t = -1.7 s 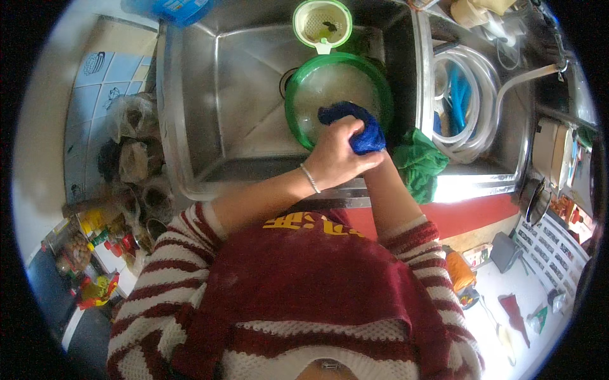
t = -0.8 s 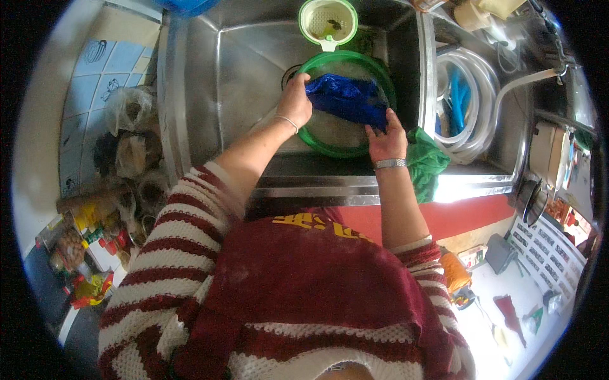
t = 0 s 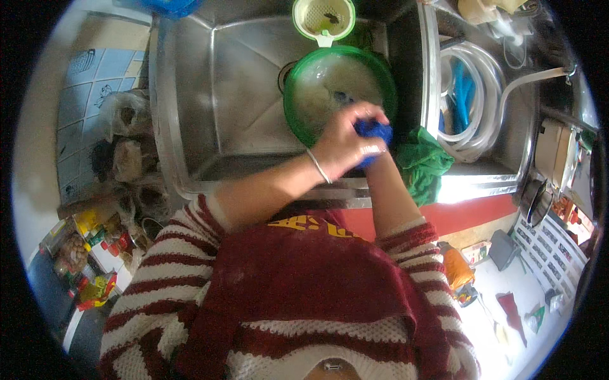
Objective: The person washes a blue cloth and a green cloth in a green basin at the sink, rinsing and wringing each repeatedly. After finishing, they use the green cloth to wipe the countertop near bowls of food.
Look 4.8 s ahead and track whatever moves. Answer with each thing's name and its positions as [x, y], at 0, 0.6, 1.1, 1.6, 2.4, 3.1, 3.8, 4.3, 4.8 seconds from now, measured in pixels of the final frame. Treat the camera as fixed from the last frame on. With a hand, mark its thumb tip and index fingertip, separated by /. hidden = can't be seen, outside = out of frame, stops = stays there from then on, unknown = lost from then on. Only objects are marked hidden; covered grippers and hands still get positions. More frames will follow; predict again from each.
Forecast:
blue cloth: [375, 136] [361, 114] [363, 102] [375, 139] [349, 101] [370, 128] [416, 90] [453, 103] [401, 54]
left hand: [381, 147]/[383, 123] [330, 98]/[330, 77] [346, 126]/[347, 95] [367, 140]/[384, 134] [331, 75]/[324, 73] [372, 151]/[385, 153] [397, 39]/[418, 70] [509, 132]/[501, 83] outside/[393, 4]
right hand: [375, 105]/[358, 95] [387, 103]/[368, 106] [376, 102]/[377, 92] [377, 99]/[353, 98] [389, 103]/[375, 100] [372, 109]/[353, 108] [451, 65]/[420, 48] [485, 58]/[423, 31] [428, 26]/[408, 11]

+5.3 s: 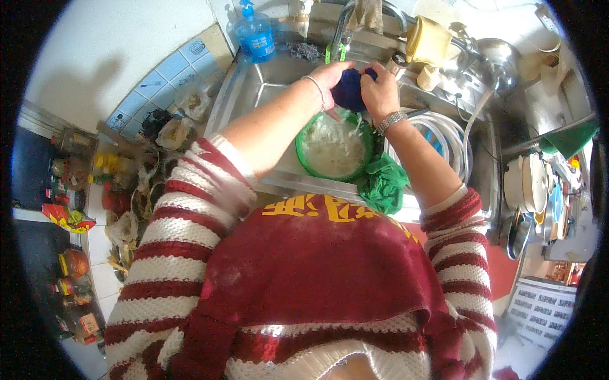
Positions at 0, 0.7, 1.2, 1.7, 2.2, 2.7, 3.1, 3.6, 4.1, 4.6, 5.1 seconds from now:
blue cloth: [349, 90] [362, 93] [372, 91] [350, 128] [397, 173] [387, 169] [391, 171] [401, 159] [396, 160] [408, 157] [413, 159]
lime green terry cloth: hidden hidden hidden hidden hidden [364, 110] [369, 100] [378, 81] [329, 149] [342, 118] [328, 140]
left hand: [351, 66]/[360, 78] [370, 65]/[371, 60] [377, 65]/[370, 67] [338, 113]/[336, 122] [359, 132]/[363, 134] [362, 112]/[363, 109] [364, 105]/[364, 102] [382, 76]/[386, 75] [324, 153]/[324, 149] [341, 104]/[343, 99] [330, 135]/[330, 134]
right hand: [366, 76]/[363, 73] [371, 76]/[343, 78] [346, 104]/[354, 108] [322, 153]/[331, 156] [398, 204]/[408, 171] [367, 200]/[384, 176] [366, 200]/[385, 177] [368, 191]/[387, 170] [371, 186]/[387, 170] stops

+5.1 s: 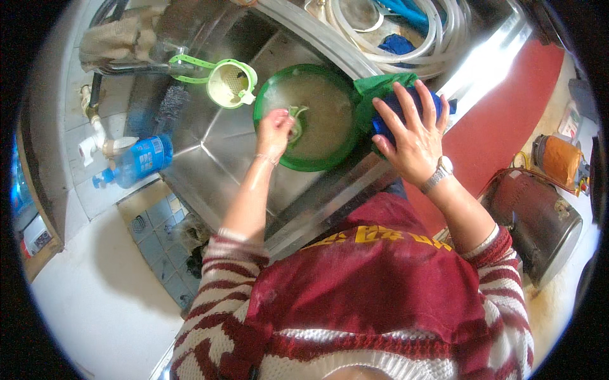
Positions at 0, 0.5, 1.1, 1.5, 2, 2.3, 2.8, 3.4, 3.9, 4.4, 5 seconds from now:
blue cloth: [407, 112] [404, 113] [410, 116] [404, 114] [397, 152] stops
lime green terry cloth: [295, 123] [274, 127] [268, 117] [255, 124] [232, 135] [257, 127] [212, 146] [175, 94] [253, 119] [210, 120] [221, 139]
left hand: [290, 119]/[289, 116] [252, 133]/[246, 122] [231, 109]/[228, 104] [307, 121]/[304, 121] [160, 159]/[166, 154] [222, 127]/[248, 121] [189, 130]/[159, 101] [176, 85]/[193, 90] [211, 101]/[240, 98] [121, 150]/[162, 146] [205, 175]/[194, 148]
right hand: [382, 139]/[380, 103] [381, 135]/[379, 101] [381, 136]/[380, 103] [381, 138]/[379, 100] [262, 114]/[251, 129] [254, 110]/[235, 120] [211, 195]/[212, 183] [220, 154]/[232, 128] [265, 149]/[269, 133] [265, 88]/[265, 100] [158, 114]/[168, 108]

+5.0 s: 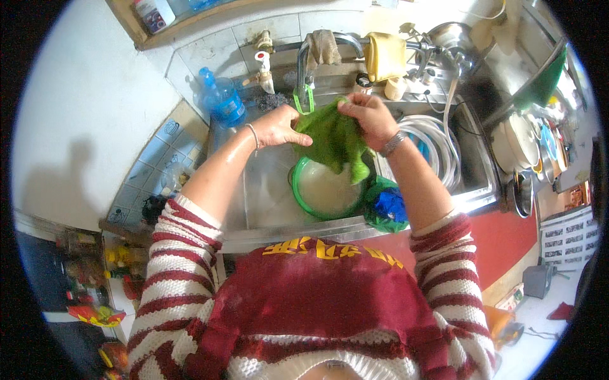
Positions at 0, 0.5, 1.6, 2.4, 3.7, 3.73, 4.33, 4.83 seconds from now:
lime green terry cloth: [333, 138] [331, 111] [332, 93] [331, 49] stops
green plastic basin: [328, 184] [328, 184] [328, 184] [328, 184] [254, 174] [253, 172] [240, 160] [274, 163]
left hand: [314, 141]/[314, 129] [304, 96]/[313, 73] [343, 76]/[346, 60] [281, 182]/[282, 178] [258, 173]/[257, 163] [260, 174]/[258, 162] [226, 165]/[216, 152] [250, 176]/[249, 171]
right hand: [340, 104]/[339, 106] [385, 85]/[372, 85] [336, 106]/[336, 100] [344, 34]/[351, 32] [355, 170]/[356, 169] [353, 165]/[354, 164] [259, 72]/[274, 64] [268, 60]/[274, 58]

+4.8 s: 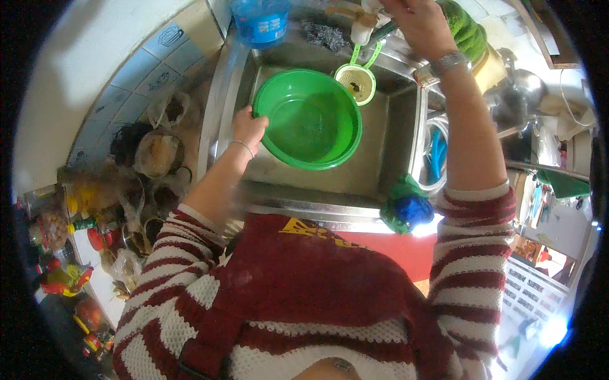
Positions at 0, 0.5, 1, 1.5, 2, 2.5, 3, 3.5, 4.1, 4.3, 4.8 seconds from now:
blue cloth: [414, 210] [414, 210] [414, 210] [414, 210] [414, 210] [414, 210] [414, 210] [414, 210] [397, 197] [356, 150] [302, 112]
dark green cloth: [400, 204] [400, 204] [400, 204] [400, 204] [400, 204] [400, 204] [400, 204] [400, 204] [393, 189] [362, 140] [295, 124]
green plastic basin: [307, 120] [302, 119] [310, 121] [312, 106] [286, 114] [289, 113] [295, 111] stops
left hand: [266, 122]/[265, 114] [261, 129]/[259, 119] [267, 121]/[267, 112] [268, 126]/[261, 116] [302, 91]/[297, 80] [254, 110]/[246, 90] [272, 159]/[270, 163] [369, 185]/[361, 161] [396, 203]/[397, 174] [359, 160]/[348, 128] [282, 156]/[281, 146]
right hand: outside outside [347, 144]/[347, 150] [341, 142]/[344, 132] [282, 158]/[277, 157] [300, 147]/[296, 144] [331, 173]/[341, 158] [434, 206]/[429, 205] [417, 185]/[401, 180] [386, 142]/[372, 141] [373, 171]/[367, 171]

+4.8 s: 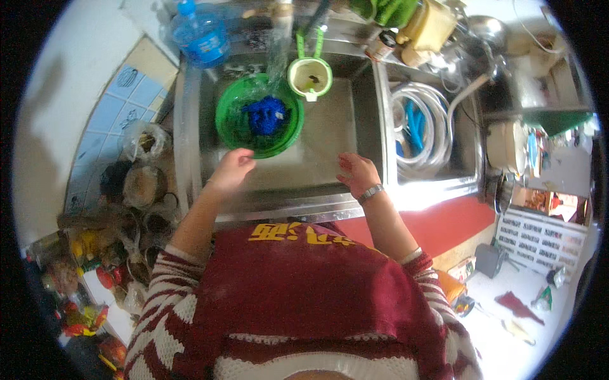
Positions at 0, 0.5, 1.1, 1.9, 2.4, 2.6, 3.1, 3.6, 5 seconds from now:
blue cloth: [265, 116] [265, 116] [273, 112] [271, 107] [273, 114] [274, 113] [288, 117] [275, 121] [267, 112]
left hand: [254, 162]/[252, 153] [259, 176]/[256, 167] [269, 121]/[269, 111] [262, 107]/[261, 96] [263, 119]/[260, 104] [264, 118]/[257, 102] [283, 106]/[276, 100] [268, 128]/[264, 115] [257, 123]/[242, 112]
right hand: [346, 156]/[340, 157] [354, 137]/[340, 144] [279, 146]/[277, 132] [278, 109]/[278, 110] [286, 104]/[281, 117] [292, 105]/[278, 116] [284, 105]/[272, 105] [286, 100]/[275, 114] outside/[301, 1]

